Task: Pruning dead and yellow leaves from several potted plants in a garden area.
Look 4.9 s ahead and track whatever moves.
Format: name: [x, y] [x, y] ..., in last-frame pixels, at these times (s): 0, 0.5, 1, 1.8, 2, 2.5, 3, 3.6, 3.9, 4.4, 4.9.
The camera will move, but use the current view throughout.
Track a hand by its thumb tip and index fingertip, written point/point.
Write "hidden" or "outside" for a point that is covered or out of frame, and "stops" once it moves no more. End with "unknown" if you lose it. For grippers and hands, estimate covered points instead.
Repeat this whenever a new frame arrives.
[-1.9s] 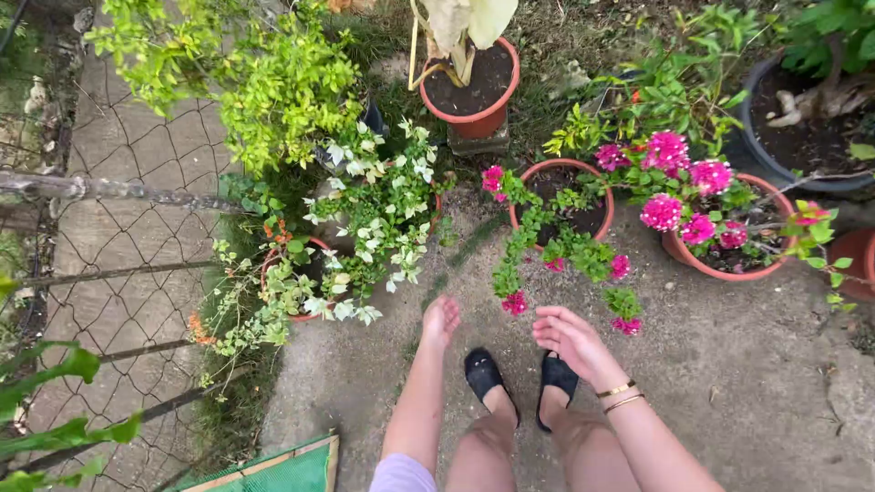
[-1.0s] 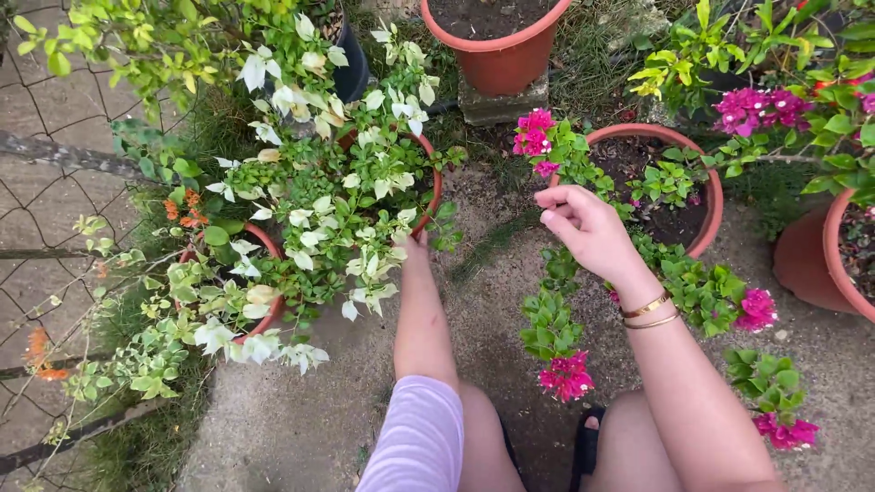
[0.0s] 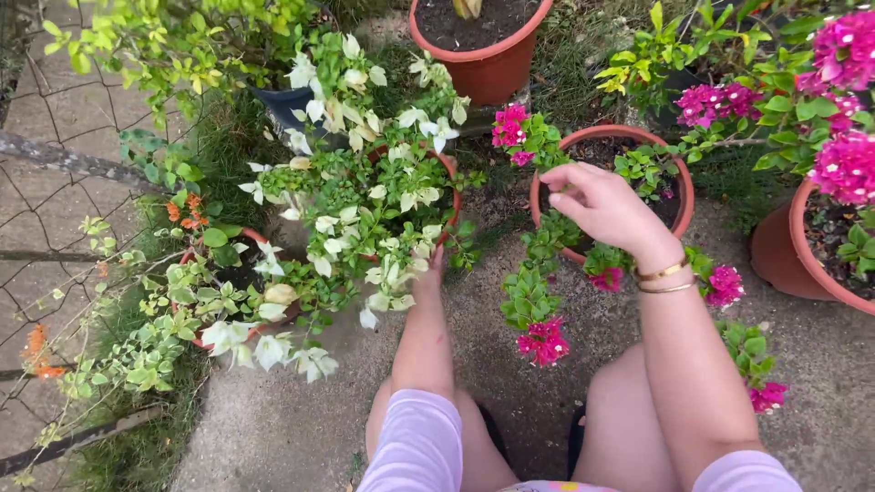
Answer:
left hand: [414, 242]/[414, 232] [512, 243]/[528, 241] [545, 208]/[561, 203] [546, 215]/[565, 209] [540, 213]/[559, 215] [518, 265]/[520, 260] [571, 95]/[571, 92] [597, 21]/[600, 20] [625, 3]/[627, 4] outside outside
right hand: [553, 200]/[546, 181] [720, 231]/[727, 196] [681, 222]/[678, 205] [682, 224]/[685, 206] [688, 229]/[696, 203] [654, 197]/[638, 178] outside outside outside outside outside

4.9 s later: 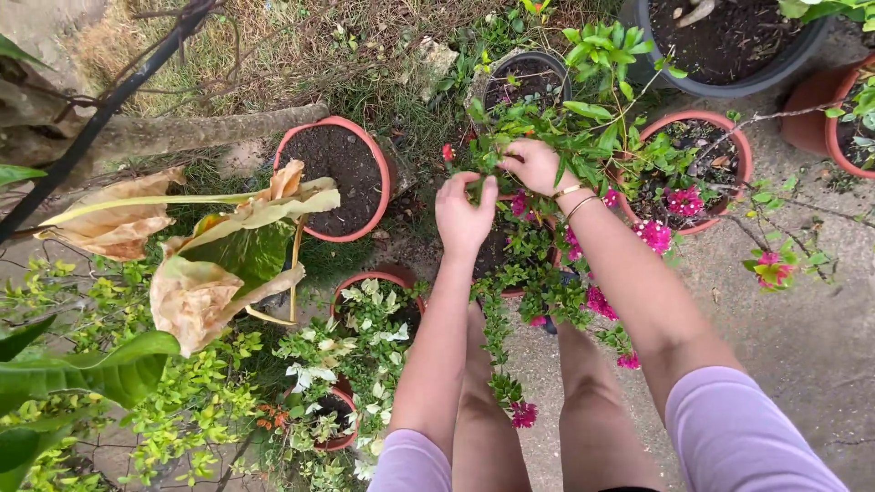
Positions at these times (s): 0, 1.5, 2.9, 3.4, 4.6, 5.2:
left hand: [488, 180]/[474, 177] [428, 202]/[426, 198] [492, 109]/[504, 82] [498, 141]/[496, 115] [493, 142]/[497, 143] [501, 114]/[501, 135]
right hand: [499, 164]/[502, 160] [500, 211]/[490, 205] [678, 151]/[686, 136] [527, 101]/[518, 98] [511, 130]/[508, 128] [586, 116]/[597, 92]

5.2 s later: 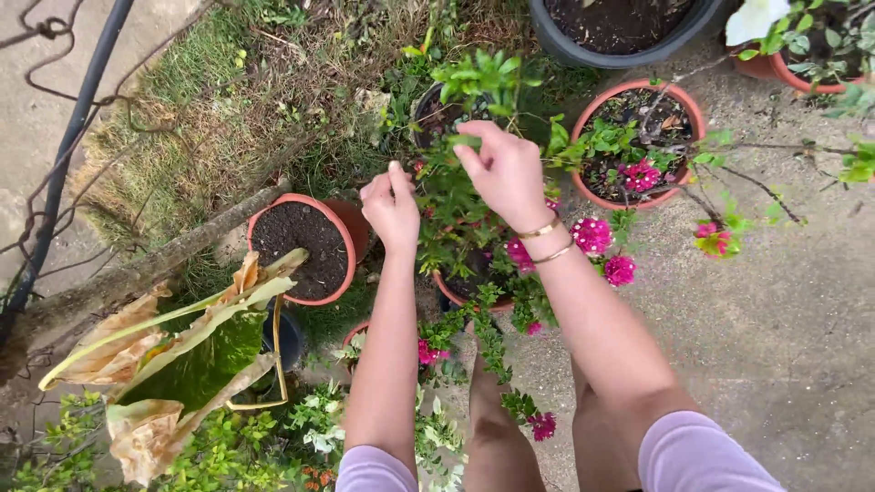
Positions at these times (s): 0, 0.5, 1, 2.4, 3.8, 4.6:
terracotta pot with variegated plant: [823, 36] [823, 36] [823, 36] [823, 36] [823, 36] [825, 16]
left hand: [396, 167]/[407, 182] [524, 261]/[512, 247] [664, 318]/[660, 306] [629, 185]/[619, 180] [748, 264]/[749, 236] [800, 177]/[794, 169]
right hand: [461, 153]/[463, 129] [752, 207]/[778, 175] outside [695, 124]/[684, 95] [799, 220]/[793, 227] outside

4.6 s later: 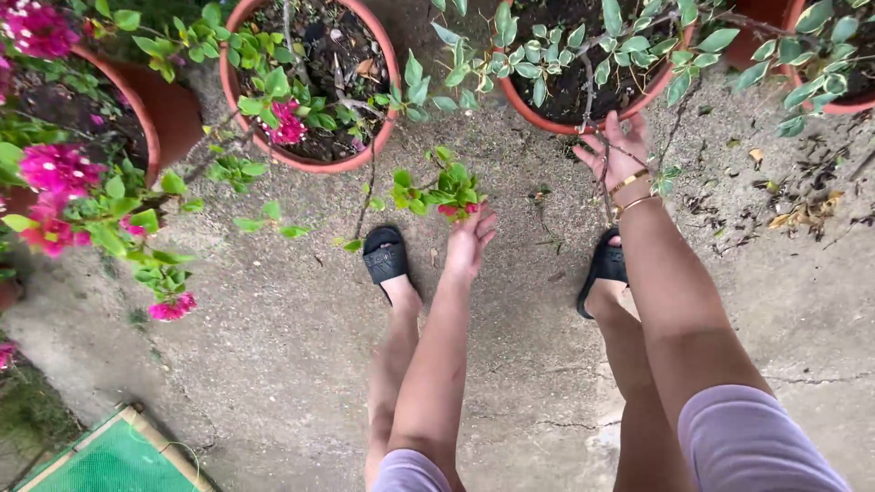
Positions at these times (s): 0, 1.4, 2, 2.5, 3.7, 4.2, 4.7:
terracotta pot with variegated plant: [595, 41] outside [580, 1] [589, 6] [580, 4] stops
left hand: [472, 211]/[479, 201] [528, 69]/[514, 58] [529, 73]/[515, 45] [509, 83]/[508, 80] [517, 109]/[516, 89] [510, 109]/[509, 93] [508, 96]/[509, 81]
right hand: [606, 117]/[620, 104] [632, 100]/[637, 86] [598, 18]/outside [586, 9]/outside outside outside unknown

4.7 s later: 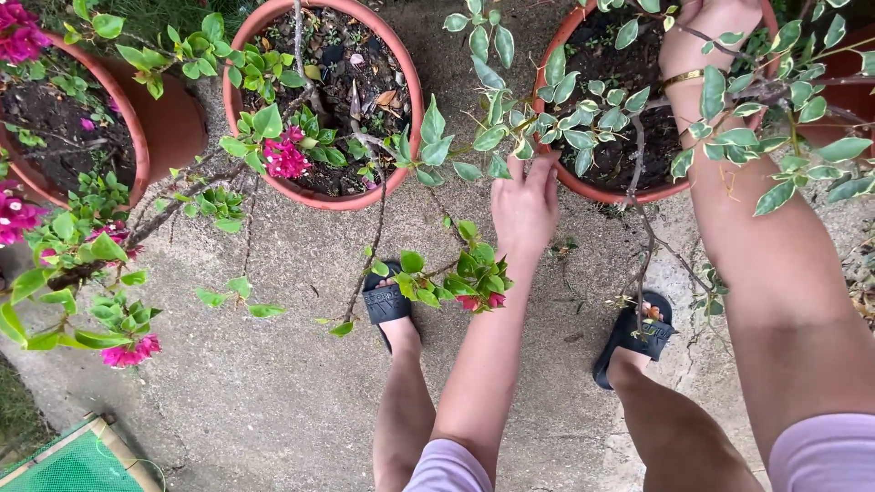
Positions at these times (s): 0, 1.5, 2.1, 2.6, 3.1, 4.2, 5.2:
left hand: [548, 174]/[552, 158] [570, 76]/[577, 50] [544, 94]/[539, 79] [535, 213]/[534, 191] [568, 325]/[578, 298] outside [697, 285]/[708, 260]

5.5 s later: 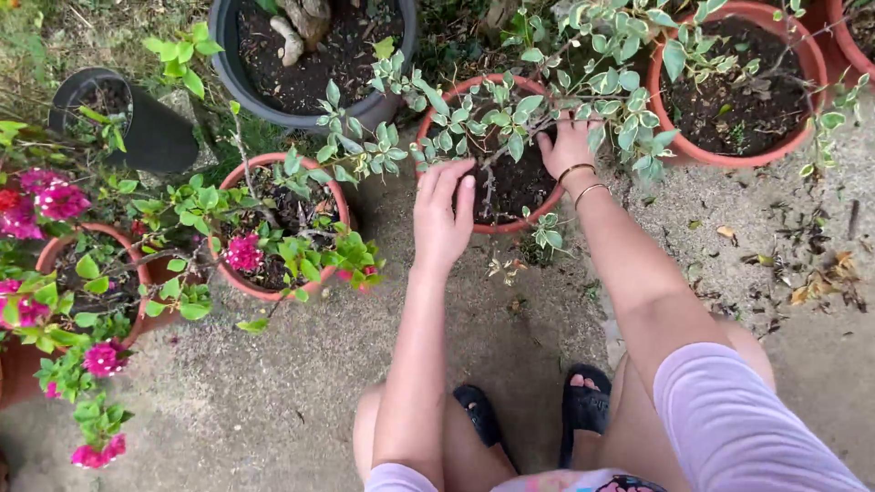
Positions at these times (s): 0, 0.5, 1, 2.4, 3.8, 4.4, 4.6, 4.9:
left hand: [469, 182]/[469, 165] [470, 186]/[468, 167] [466, 191]/[465, 173] [470, 195]/[468, 178] [475, 197]/[474, 182] [477, 195]/[477, 180] [476, 190]/[475, 175] [465, 198]/[466, 185]
right hand: [539, 142]/[558, 122] [535, 130]/[535, 106] [532, 120]/[534, 107] [530, 151]/[540, 135] [552, 124]/[560, 111] [575, 112]/[585, 107] [608, 132]/[609, 126] [577, 202]/[577, 196]

